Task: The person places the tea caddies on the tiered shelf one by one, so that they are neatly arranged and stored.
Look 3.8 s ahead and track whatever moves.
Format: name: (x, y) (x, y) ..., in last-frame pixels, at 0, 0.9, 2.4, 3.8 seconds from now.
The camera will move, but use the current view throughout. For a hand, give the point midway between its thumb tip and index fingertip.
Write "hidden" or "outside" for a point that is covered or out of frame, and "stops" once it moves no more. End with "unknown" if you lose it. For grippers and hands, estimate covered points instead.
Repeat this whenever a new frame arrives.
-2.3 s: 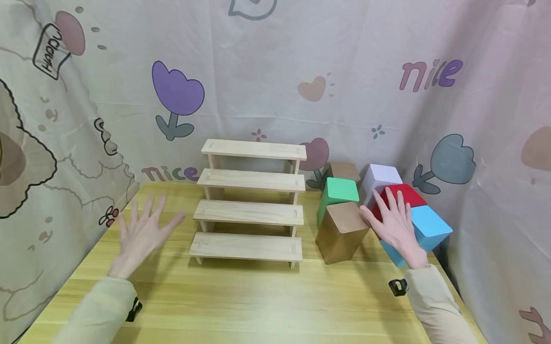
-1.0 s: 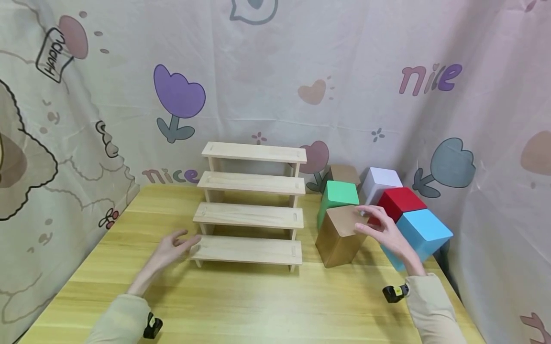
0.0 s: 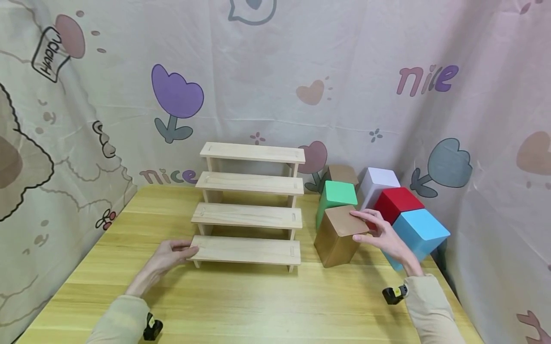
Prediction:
gold-brown tea caddy: (340, 235) (343, 235) (347, 235) (351, 211)
right hand: (352, 226) (353, 229) (356, 228) (359, 197)

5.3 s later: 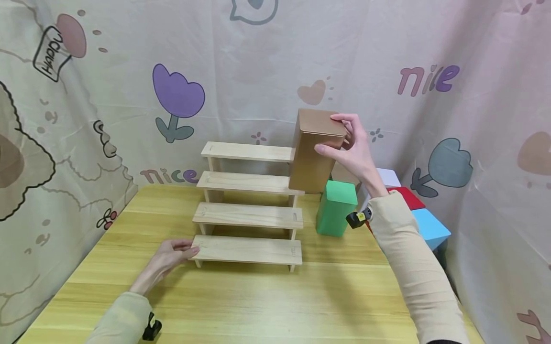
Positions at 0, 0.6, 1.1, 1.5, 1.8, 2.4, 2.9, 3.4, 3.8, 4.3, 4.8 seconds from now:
gold-brown tea caddy: (315, 151) (294, 137) (277, 130) (263, 126) (254, 127) (242, 125) (238, 122) stops
right hand: (321, 130) (297, 116) (279, 109) (262, 103) (256, 105) (245, 105) (241, 106) (242, 106) (244, 107) (244, 107) (258, 110)

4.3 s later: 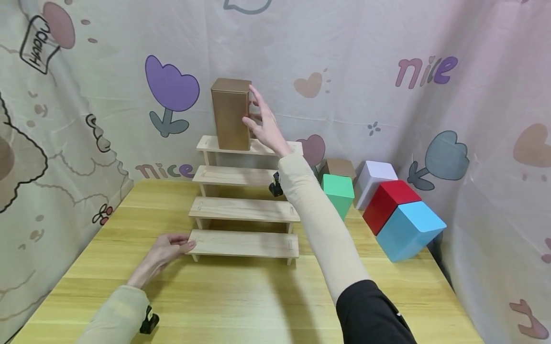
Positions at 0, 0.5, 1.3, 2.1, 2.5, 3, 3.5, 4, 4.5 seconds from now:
green tea caddy: (337, 196) (337, 196) (337, 196) (337, 196) (337, 196) (328, 205) stops
right hand: (239, 100) (253, 102) (315, 136) (349, 185) (345, 192) (340, 193) (341, 198) stops

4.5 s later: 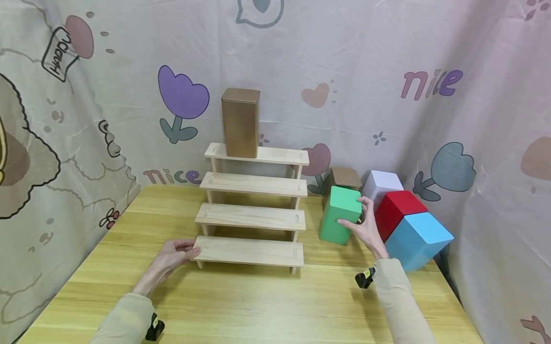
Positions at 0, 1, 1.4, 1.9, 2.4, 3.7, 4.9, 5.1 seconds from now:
green tea caddy: (340, 215) (341, 207) (341, 198) (340, 190) (341, 181) (330, 158) (308, 138) (304, 135)
right hand: (346, 211) (350, 200) (351, 190) (349, 180) (349, 170) (338, 144) (314, 120) (309, 118)

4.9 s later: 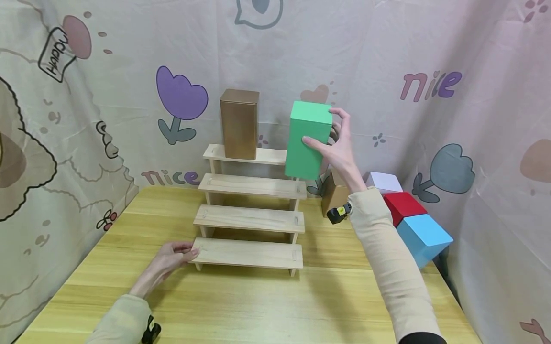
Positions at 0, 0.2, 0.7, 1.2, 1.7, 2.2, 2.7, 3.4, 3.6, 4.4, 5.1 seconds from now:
green tea caddy: (307, 140) (303, 137) (295, 134) (288, 130) (284, 129) stops
right hand: (313, 122) (308, 119) (300, 115) (292, 111) (287, 110) (288, 108) (287, 108) (285, 108) (285, 108) (290, 106) (307, 119)

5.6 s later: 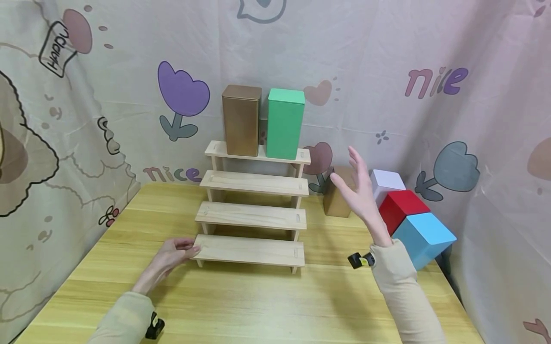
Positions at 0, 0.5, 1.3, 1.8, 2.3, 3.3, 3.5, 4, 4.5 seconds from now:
right hand: (338, 161) (373, 195) (419, 222) (426, 227) (431, 231) stops

